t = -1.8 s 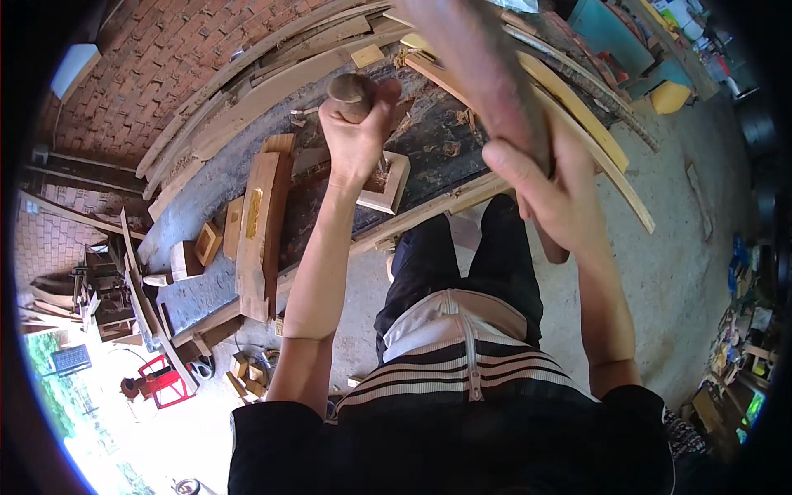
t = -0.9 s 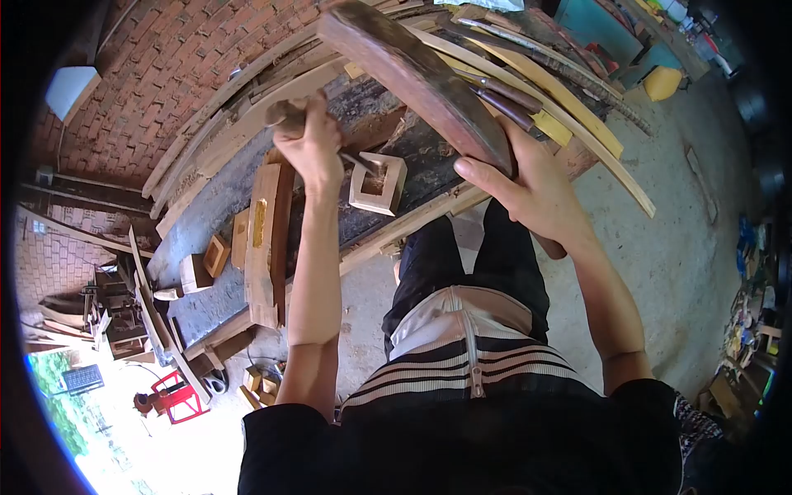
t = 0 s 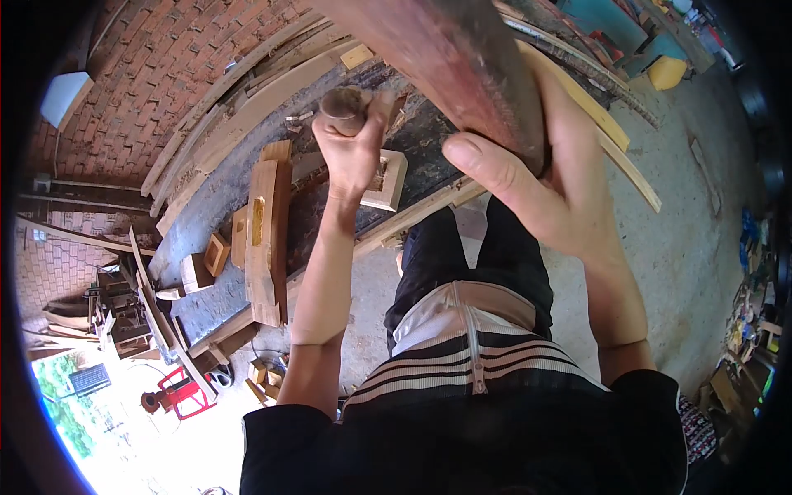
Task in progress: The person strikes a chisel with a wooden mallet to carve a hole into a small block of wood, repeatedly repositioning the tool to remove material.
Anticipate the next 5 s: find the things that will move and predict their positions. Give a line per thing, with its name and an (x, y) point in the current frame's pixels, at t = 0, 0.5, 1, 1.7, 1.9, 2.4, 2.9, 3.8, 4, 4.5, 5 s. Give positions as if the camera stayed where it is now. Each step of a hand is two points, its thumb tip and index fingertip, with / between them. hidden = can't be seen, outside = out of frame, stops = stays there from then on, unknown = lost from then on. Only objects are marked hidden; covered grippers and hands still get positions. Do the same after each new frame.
dark wooden mallet: (458, 68) (366, 114) (454, 95) (374, 81) (362, 103) (440, 104) (427, 107) (369, 83) (370, 62) (440, 83) (431, 90)
wooden-handled chisel: (349, 121) (333, 129) (319, 137) (362, 124) (349, 133) (305, 137) (330, 130) (369, 129) (379, 126) (314, 128) (336, 124)
left hand: (383, 92)/(376, 112) (383, 106)/(379, 106) (330, 93)/(321, 115) (395, 106)/(394, 104) (378, 103)/(377, 101) (310, 90)/(303, 116) (342, 91)/(331, 112) (402, 112)/(402, 110) (409, 114)/(407, 109) (321, 89)/(319, 102) (357, 89)/(352, 104)
right hand: (457, 149)/(466, 56) (433, 182)/(456, 124) (481, 175)/(498, 130) (434, 161)/(456, 96) (423, 167)/(448, 110) (467, 182)/(486, 136) (459, 185)/(479, 146) (418, 162)/(451, 110) (424, 167)/(446, 78) (470, 176)/(480, 111) (462, 177)/(478, 121)

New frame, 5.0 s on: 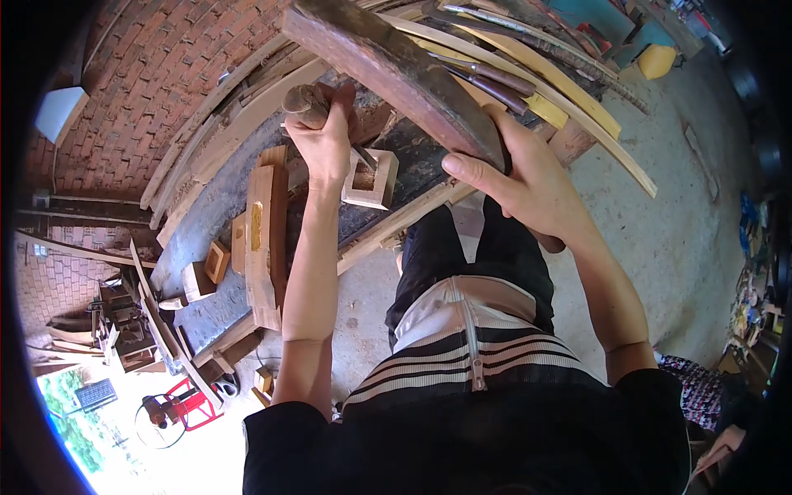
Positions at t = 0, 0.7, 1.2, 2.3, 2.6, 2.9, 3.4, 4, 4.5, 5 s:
dark wooden mallet: (415, 84) (339, 72) (372, 91) (427, 89) (438, 72) (376, 81) (407, 83) (431, 92) stops
wooden-handled chisel: (327, 124) (346, 121) (320, 127) (323, 118) (337, 112) (370, 119) (336, 118) (321, 120) stops
left hand: (345, 89)/(342, 103) (375, 96)/(374, 106) (323, 88)/(318, 94) (337, 83)/(332, 98) (356, 80)/(351, 93) (403, 82)/(400, 103) (349, 88)/(344, 94) (330, 83)/(326, 99) stops
right hand: (448, 164)/(463, 112) (396, 141)/(415, 78) (412, 160)/(437, 119) (453, 158)/(475, 128) (444, 140)/(461, 106) (434, 156)/(451, 96) (446, 157)/(463, 105) (459, 166)/(476, 134) (454, 159)/(476, 132) (453, 162)/(472, 134)

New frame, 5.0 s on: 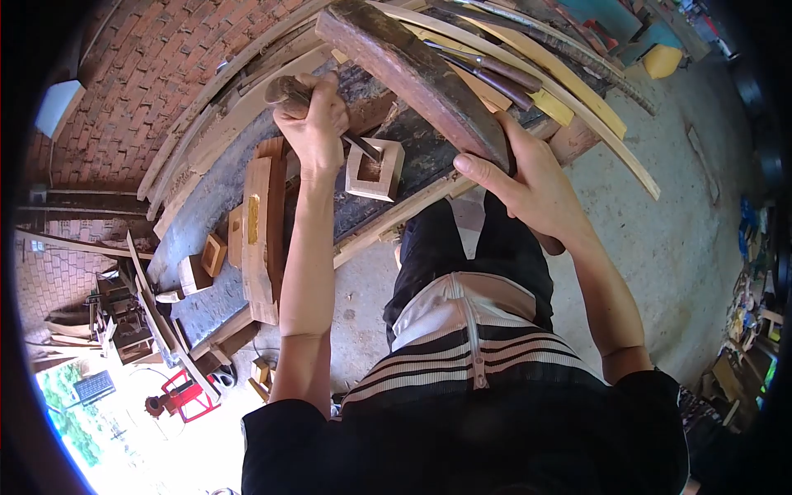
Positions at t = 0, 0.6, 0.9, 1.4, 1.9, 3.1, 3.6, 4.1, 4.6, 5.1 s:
dark wooden mallet: (433, 87) (432, 89) (432, 90) (361, 83) (418, 83) (608, 75) (522, 119) (506, 121) (506, 86) (531, 89)
wooden-handled chisel: (317, 114) (320, 115) (322, 115) (367, 120) (383, 115) (430, 149) (306, 133) (351, 121) (403, 155) (364, 126)
left hand: (333, 76)/(322, 95) (335, 76)/(326, 96) (338, 76)/(332, 96) (401, 96)/(395, 104) (409, 98)/(402, 99) (467, 148)/(460, 133) (326, 87)/(319, 108) (389, 101)/(383, 102) (444, 152)/(432, 134) (396, 115)/(388, 120)
right hand: (459, 163)/(479, 132) (459, 166)/(482, 139) (458, 167)/(481, 141) (422, 145)/(446, 78) (466, 168)/(482, 96) (544, 213)/(550, 154) (523, 197)/(532, 172) (506, 198)/(517, 166) (512, 221)/(520, 179) (524, 192)/(528, 157)

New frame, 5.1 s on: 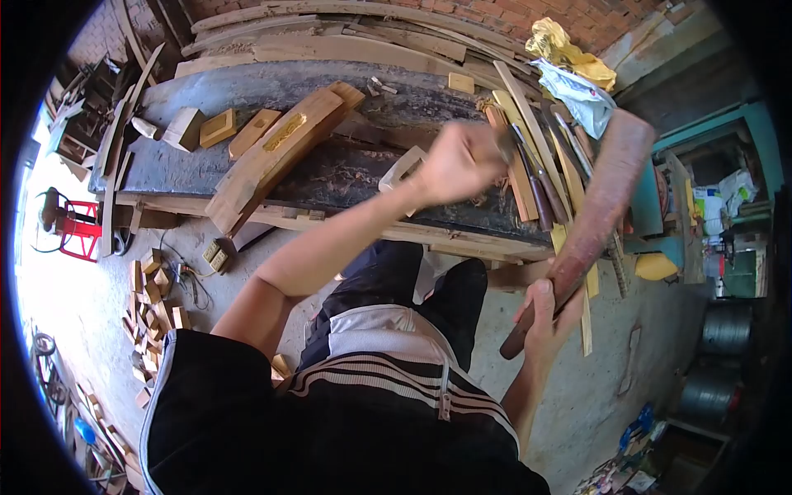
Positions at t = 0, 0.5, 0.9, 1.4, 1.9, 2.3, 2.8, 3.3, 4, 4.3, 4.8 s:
dark wooden mallet: (594, 225) (608, 257) (649, 234) (554, 181) (557, 193) (573, 224) (576, 212) (584, 160) (578, 220) (581, 234) (646, 205)
wooden-handled chisel: (476, 155) (457, 124) (490, 153) (490, 178) (491, 185) (436, 98) (467, 109) (495, 162) (454, 100) (454, 98) (488, 152)
left hand: (504, 169)/(495, 167) (495, 127)/(486, 132) (524, 160)/(524, 147) (530, 196)/(525, 182) (523, 198)/(524, 186) (477, 85)/(463, 95) (503, 112)/(493, 118) (528, 173)/(528, 161) (493, 98)/(486, 104) (489, 86)/(471, 101) (528, 153)/(525, 141)
right hand: (547, 280)/(555, 261) (565, 286)/(568, 266) (619, 263)/(613, 223) (554, 243)/(570, 218) (528, 248)/(541, 227) (543, 262)/(547, 255) (548, 254)/(547, 244) (560, 224)/(574, 200) (559, 255)/(549, 242) (567, 262)/(555, 259) (606, 243)/(596, 213)

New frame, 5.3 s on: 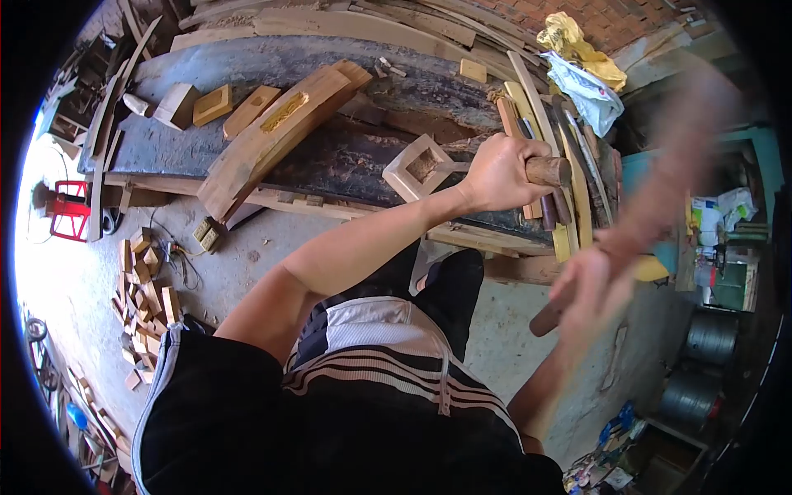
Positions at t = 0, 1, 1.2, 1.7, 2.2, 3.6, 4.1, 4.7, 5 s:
dark wooden mallet: (650, 204) (566, 230) (611, 219) (644, 200) (588, 182) (576, 192) (585, 213) (581, 237) (575, 236)
wooden-handled chisel: (510, 170) (470, 109) (489, 124) (505, 164) (497, 167) (501, 175) (500, 162) (457, 114) (436, 106)
left hand: (549, 185)/(539, 171) (512, 111)/(495, 123) (525, 136)/(519, 133) (541, 180)/(536, 160) (537, 184)/(531, 167) (540, 186)/(533, 174) (526, 179)/(527, 172) (481, 106)/(474, 84) (472, 61)/(459, 80)
right hand: (610, 254)/(611, 225) (540, 273)/(543, 260) (580, 268)/(575, 253) (603, 252)/(597, 228) (550, 247)/(568, 225) (547, 254)/(561, 231) (549, 267)/(559, 247) (556, 280)/(553, 270) (551, 280)/(548, 270)

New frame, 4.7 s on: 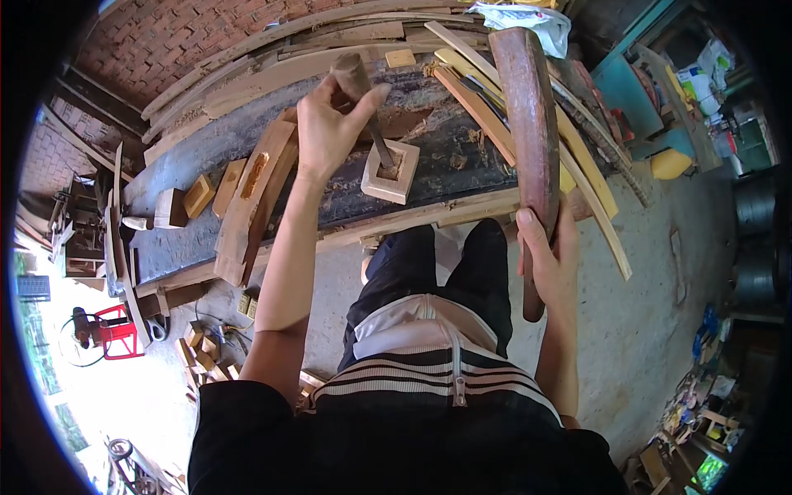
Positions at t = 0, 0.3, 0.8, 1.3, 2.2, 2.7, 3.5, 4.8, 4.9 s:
dark wooden mallet: (535, 155) (530, 157) (506, 152) (363, 68) (430, 132) (462, 135) (389, 75) (414, 33) (401, 70)
wooden-handled chisel: (365, 109) (340, 113) (333, 118) (352, 122) (322, 139) (376, 106) (359, 116) (365, 91) hidden
small pale wood block with square hole: (390, 172) (390, 172) (390, 172) (390, 172) (397, 173) (429, 175) stops
left hand: (379, 90)/(367, 75) (345, 60)/(348, 81) (348, 75)/(333, 85) (366, 79)/(347, 81) (290, 115)/(288, 109) (395, 78)/(373, 77) (407, 99)/(366, 74) (408, 80)/(386, 70) (414, 85)/(387, 67)
right hand: (525, 209)/(528, 202) (520, 213)/(525, 205) (500, 208)/(508, 199) (393, 137)/(429, 96) (438, 185)/(468, 171) (474, 196)/(494, 184) (418, 139)/(449, 96) (443, 109)/(470, 85) (438, 126)/(464, 97)

